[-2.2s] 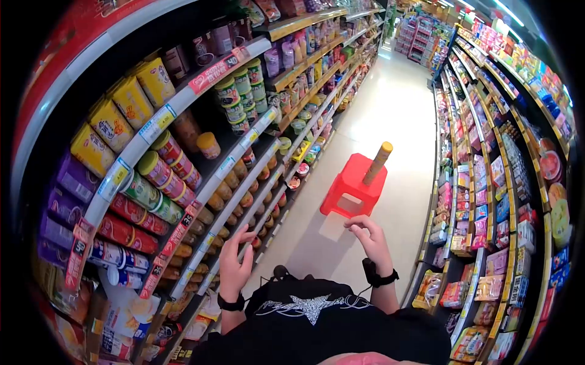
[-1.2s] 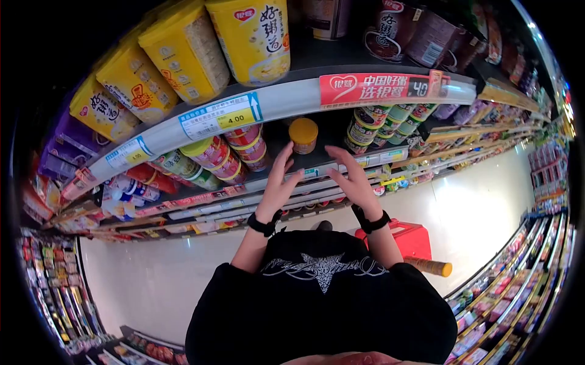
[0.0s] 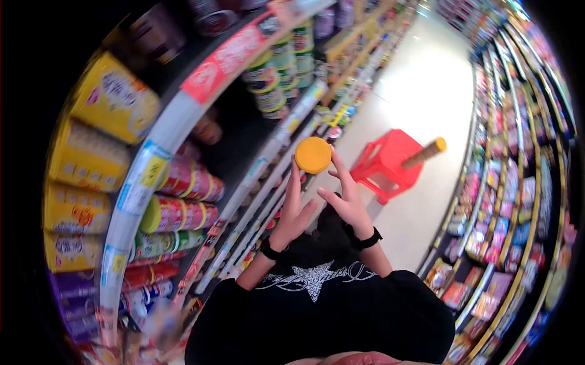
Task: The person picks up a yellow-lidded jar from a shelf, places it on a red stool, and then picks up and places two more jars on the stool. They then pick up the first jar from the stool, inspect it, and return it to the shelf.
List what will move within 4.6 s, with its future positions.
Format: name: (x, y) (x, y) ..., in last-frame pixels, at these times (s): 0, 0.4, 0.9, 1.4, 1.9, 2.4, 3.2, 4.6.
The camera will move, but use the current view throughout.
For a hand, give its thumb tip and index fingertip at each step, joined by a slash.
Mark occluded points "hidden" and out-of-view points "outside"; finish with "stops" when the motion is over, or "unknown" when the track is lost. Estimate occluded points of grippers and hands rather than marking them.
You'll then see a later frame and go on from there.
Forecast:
yellow-lidded jar: (313, 156) (412, 176) (494, 197) (483, 187) (460, 138) (443, 140) stops
left hand: (317, 199)/(292, 160) (401, 218)/(390, 167) (489, 216)/(483, 182) (479, 206)/(477, 175) (456, 139)/(453, 131) (444, 137)/(436, 132) (444, 129)/(438, 133) (435, 143)/(426, 140)
right hand: (318, 191)/(334, 149) (406, 212)/(428, 180) (488, 228)/(498, 203) (486, 207)/(489, 193) (471, 146)/(466, 140) (452, 142)/(448, 138) (451, 136)/(441, 133) (450, 137)/(447, 129)

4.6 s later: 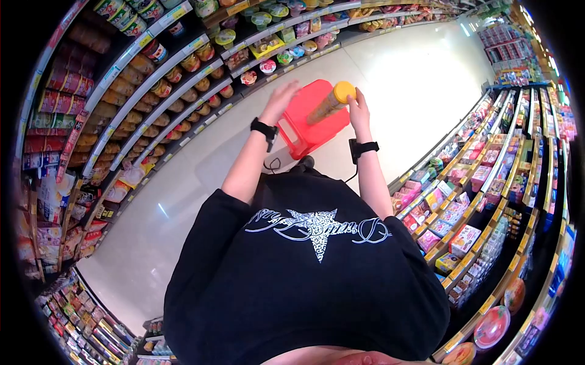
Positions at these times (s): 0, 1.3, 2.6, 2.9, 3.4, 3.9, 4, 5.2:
yellow-lidded jar: hidden hidden hidden hidden (87, 41) (69, 55) (67, 56) (269, 85)
left hand: (299, 85)/(299, 82) (102, 167)/(93, 163) (85, 42)/(90, 38) (90, 49)/(92, 42) (82, 68)/(84, 56) (68, 67)/(64, 55) (69, 69)/(63, 59) (261, 88)/(266, 82)
right hand: (349, 95)/(355, 88) (123, 123)/(123, 122) (103, 24)/(103, 29) (97, 32)/(102, 36) (90, 48)/(97, 49) (65, 63)/(74, 44) (63, 69)/(72, 45) (270, 87)/(277, 89)

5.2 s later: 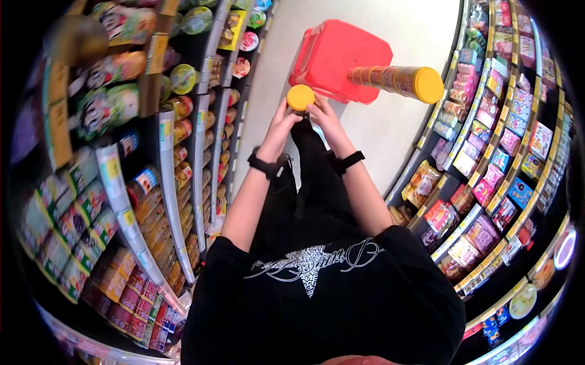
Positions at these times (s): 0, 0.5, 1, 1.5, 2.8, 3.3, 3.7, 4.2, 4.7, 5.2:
yellow-lidded jar: (301, 99) (329, 70) (332, 69) (332, 69) (332, 69) (332, 69) (332, 69) (332, 69) (332, 69) hidden
yellow-lidded jar: (115, 288) (115, 288) (115, 288) (115, 288) (114, 291) (115, 306) (116, 282) (231, 122) (332, 79) (336, 69)
left hand: (300, 116)/(292, 95) (329, 80)/(321, 75) (218, 117)/(210, 99) (144, 283)/(124, 272) (127, 300)/(110, 294) (142, 323)/(118, 314) (162, 324)/(116, 291) (238, 212)/(203, 138) (327, 97)/(324, 76) (337, 75)/(330, 65)
right hand: (308, 105)/(312, 92) (334, 78)/(334, 76) (271, 80)/(265, 77) (139, 256)/(129, 244) (127, 307)/(103, 291) (142, 328)/(107, 308) (143, 313)/(99, 277) (250, 188)/(264, 94) (333, 91)/(342, 74) (331, 78)/(346, 67)

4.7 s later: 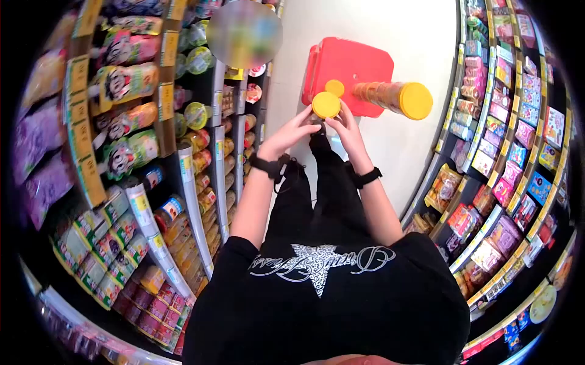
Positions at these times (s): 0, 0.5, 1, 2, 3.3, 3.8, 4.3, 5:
yellow-lidded jar: (326, 105) (335, 90) stops
yellow-lidded jar: (154, 279) (154, 279) (154, 279) (154, 279) (151, 284) (149, 297) (164, 280) (321, 94)
left hand: (320, 126)/(318, 104) (335, 98)/(329, 87) (305, 112)/(300, 102) (179, 298)/(163, 295) (173, 298)/(151, 292) (176, 317)/(149, 310) (198, 311)/(152, 286) (309, 115)/(307, 85)
right hand: (327, 118)/(336, 98) (331, 100)/(345, 87) (326, 108)/(336, 97) (162, 291)/(159, 279) (162, 300)/(144, 282) (165, 313)/(144, 298) (190, 308)/(166, 289) (335, 117)/(338, 89)

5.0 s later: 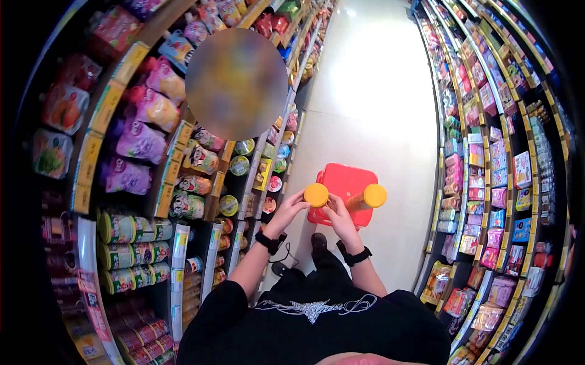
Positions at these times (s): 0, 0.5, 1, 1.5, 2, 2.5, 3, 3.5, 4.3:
yellow-lidded jar: (316, 195) (331, 205) (334, 202) stops
left hand: (309, 203)/(309, 189) (329, 206)/(327, 201) (330, 202)/(327, 197) (277, 215)/(276, 203) (190, 278)/(183, 262) (154, 320)/(141, 309) (113, 290)/(110, 278) (127, 272)/(117, 269) (139, 317)/(132, 302)
right hand: (323, 207)/(327, 193) (337, 212)/(339, 203) (336, 207)/(341, 200) (308, 203)/(307, 197) (213, 259)/(207, 251) (155, 325)/(145, 311) (116, 263)/(118, 265) (121, 263)/(120, 260) (132, 299)/(138, 289)

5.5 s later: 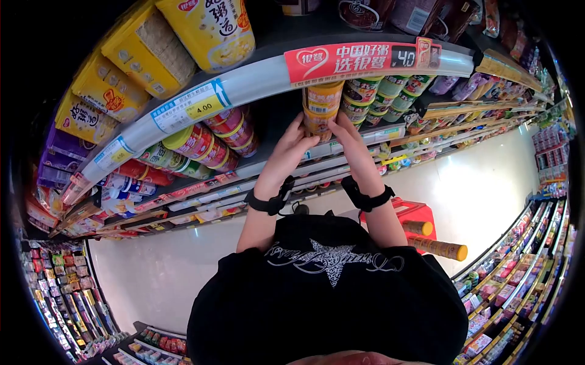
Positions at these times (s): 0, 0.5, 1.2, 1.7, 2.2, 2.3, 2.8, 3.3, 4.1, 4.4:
yellow-lidded jar: (324, 88) (324, 92) (420, 143) (461, 200) (437, 227) stops
left hand: (319, 137)/(308, 112) (320, 116)/(301, 85) (403, 169)/(405, 132) (452, 209)/(457, 186) (439, 225)/(435, 220) (440, 225)/(436, 221) (435, 225)/(433, 221) (450, 221)/(447, 215) (408, 149)/(404, 123) (345, 136)/(337, 110)
right hand: (332, 120)/(331, 104) (335, 129)/(347, 95) (426, 181)/(440, 155) (460, 220)/(473, 211) (438, 235)/(441, 233) (440, 235)/(440, 235) (434, 235)/(436, 236) (442, 226)/(442, 228) (456, 169)/(450, 155) (408, 149)/(398, 136)

